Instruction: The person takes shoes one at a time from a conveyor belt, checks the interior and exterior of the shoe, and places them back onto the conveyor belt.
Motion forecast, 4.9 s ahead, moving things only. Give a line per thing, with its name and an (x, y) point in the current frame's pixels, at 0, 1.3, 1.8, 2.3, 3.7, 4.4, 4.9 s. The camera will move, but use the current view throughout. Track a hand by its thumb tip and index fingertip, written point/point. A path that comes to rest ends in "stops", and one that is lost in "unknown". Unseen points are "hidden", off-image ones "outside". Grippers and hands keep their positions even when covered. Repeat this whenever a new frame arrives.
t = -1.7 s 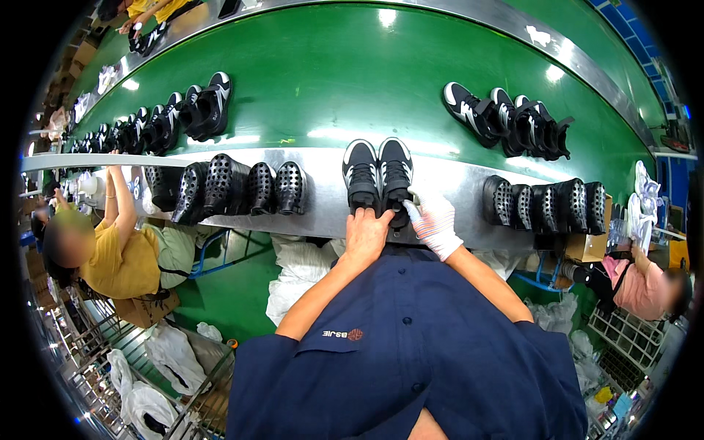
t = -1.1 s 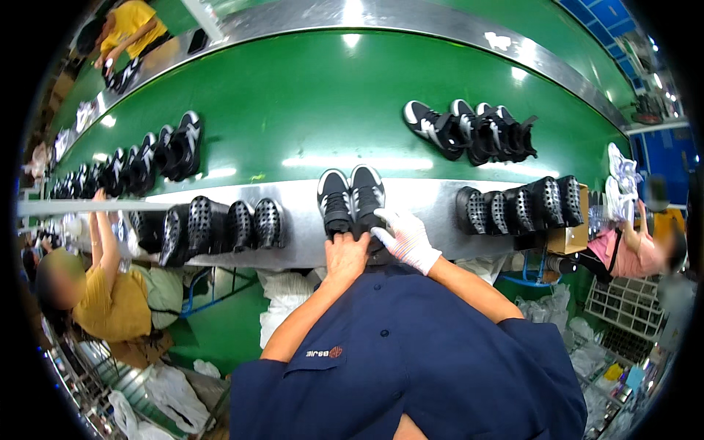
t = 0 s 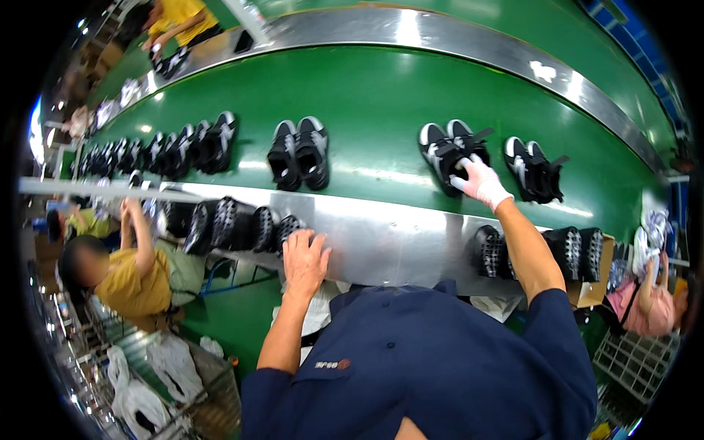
black and white sneaker: (442, 157) (397, 222) (394, 222) (394, 222) (394, 222) (394, 222) (403, 220)
black and white sneaker: (470, 151) (438, 247) (438, 247) (425, 235) (435, 228) stops
black perforated shoe insert: hidden (515, 255) (435, 297) (437, 257) hidden hidden hidden
black perforated shoe insert: (289, 231) (289, 231) (289, 231) (289, 231) (297, 227) (380, 247) (406, 281)
left hand: (323, 250)/(321, 240) (399, 264)/(400, 259) (437, 284)/(442, 259) (428, 247)/(428, 241) (303, 246)/(291, 243) (370, 273)/(358, 244) (404, 248)/(405, 243)
right hand: (454, 184)/(458, 167) (510, 278)/(526, 275) (437, 315)/(445, 310) (434, 266)/(442, 268) (446, 262)/(457, 249) (374, 270)/(369, 268) (397, 296)/(419, 292)

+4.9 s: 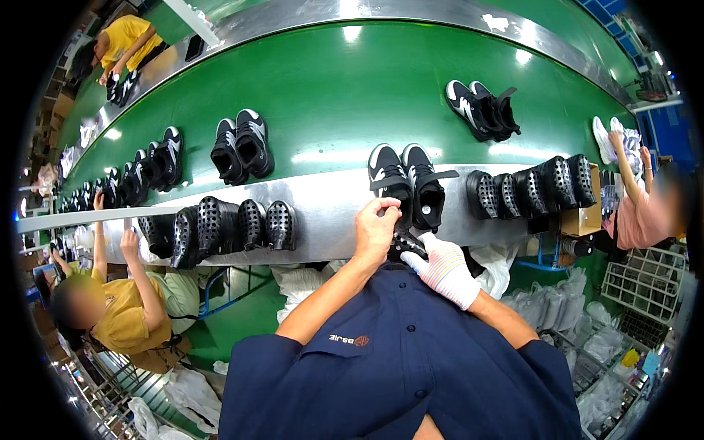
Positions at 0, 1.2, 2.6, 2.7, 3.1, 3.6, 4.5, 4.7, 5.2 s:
black and white sneaker: (388, 181) (378, 189) (383, 190) (381, 189) (377, 188) (377, 186) (373, 185) (371, 189) (365, 180)
black and white sneaker: (424, 187) (424, 187) (424, 187) (424, 187) (424, 187) (424, 187) (422, 187) (411, 188) (398, 181)
left hand: (396, 209)/(396, 204) (381, 209)/(369, 186) (379, 218)/(365, 202) (377, 217)/(364, 203) (367, 209)/(356, 201) (371, 211)/(362, 197) (394, 229)/(392, 214) (402, 246)/(398, 219) (385, 220)/(383, 214)
right hand: (403, 257)/(424, 249) (396, 213)/(406, 193) (395, 211)/(407, 200) (392, 217)/(399, 204) (395, 199)/(395, 192) (393, 214)/(394, 193) (434, 211)/(445, 207) (417, 215)/(427, 215) (412, 212)/(418, 210)

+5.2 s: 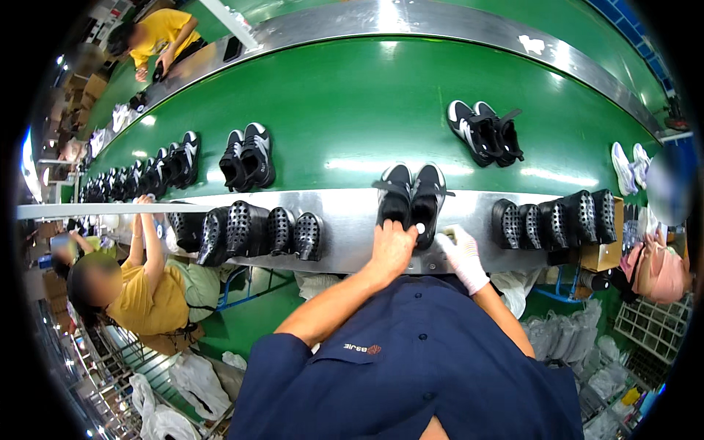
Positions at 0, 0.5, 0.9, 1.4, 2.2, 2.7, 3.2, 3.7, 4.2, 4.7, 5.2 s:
black and white sneaker: (395, 199) (386, 197) (389, 199) (394, 205) (389, 237) (380, 244) (381, 253) (381, 260) (388, 209) stops
black and white sneaker: (427, 203) (420, 200) (423, 198) (448, 202) (463, 202) stops
small yellowish cleaning eraser: (450, 236) (450, 236) hidden hidden (400, 242) (396, 244) (391, 247) (388, 249) (402, 238) (412, 229) (462, 231)
left hand: (411, 240)/(409, 235) (409, 245)/(406, 234) (421, 234)/(424, 218) (389, 232)/(378, 221) (357, 250)/(361, 215) (355, 246)/(377, 215) (357, 251)/(386, 226) (357, 259)/(384, 233) (382, 236)/(374, 233) (374, 232)/(367, 222) (448, 223)/(443, 209)
right hand: (437, 235)/(443, 233) (449, 228)/(459, 222) (426, 228)/(440, 229) (452, 223)/(458, 227) (403, 255)/(398, 231) (407, 254)/(407, 250) (396, 258)/(399, 257) (387, 260)/(399, 253) (389, 240)/(403, 225) (400, 228)/(410, 224) (443, 224)/(447, 229)

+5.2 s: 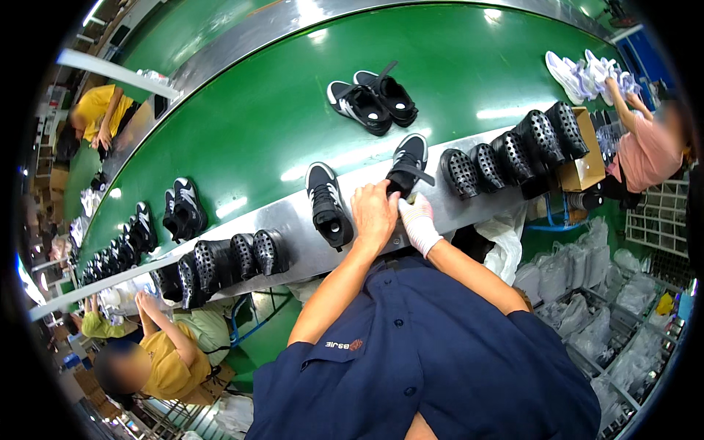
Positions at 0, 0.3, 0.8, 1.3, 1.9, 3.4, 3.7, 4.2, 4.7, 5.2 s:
black and white sneaker: (328, 205) (328, 205) (328, 205) (328, 205) (328, 205) (323, 205) (252, 167) (230, 183) stops
black and white sneaker: (406, 168) (397, 167) (388, 167) (385, 177) (383, 178) (349, 189) (278, 155) (254, 172) stops
black and white sneaker: (359, 107) (359, 107) (359, 107) (359, 107) (359, 107) (359, 107) (359, 107) (327, 114) (346, 185) (345, 195)
black and white sneaker: (386, 97) (386, 97) (386, 97) (386, 97) (386, 97) (386, 97) (386, 97) (358, 103) (380, 180) (383, 176)
black perforated shoe insert: hidden hidden hidden (487, 167) (487, 167) (487, 167) (487, 167) (487, 167) (489, 167) (446, 222)
small yellowish cleaning eraser: (410, 198) hidden hidden hidden hidden (369, 197) (441, 180) hidden hidden hidden
left hand: (395, 194)/(385, 182) (383, 188)/(380, 181) (389, 187)/(379, 193) (381, 192)/(384, 203) (377, 194)/(381, 205) (371, 240)/(359, 227) (288, 187)/(276, 181) (388, 136)/(371, 119) (380, 229)/(375, 208) (453, 225)/(444, 189)
right hand: (394, 197)/(402, 200) (392, 200)/(402, 205) (393, 200)/(394, 200) (377, 162)/(384, 170) (393, 190)/(396, 196) (365, 209)/(361, 193) (432, 189)/(432, 177) (478, 227)/(479, 219) (487, 193)/(506, 180) (464, 251)/(470, 231)

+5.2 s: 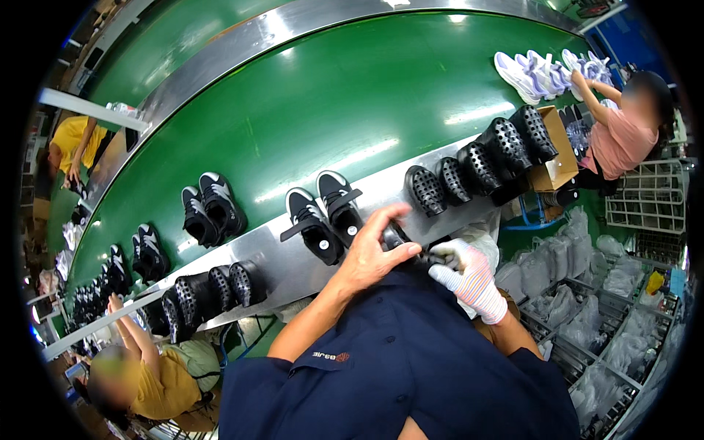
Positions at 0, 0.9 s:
black and white sneaker: (342, 207) (364, 200)
left hand: (416, 249)/(406, 212) (364, 208)/(365, 205)
right hand: (431, 272)/(435, 251) (378, 222)/(380, 223)

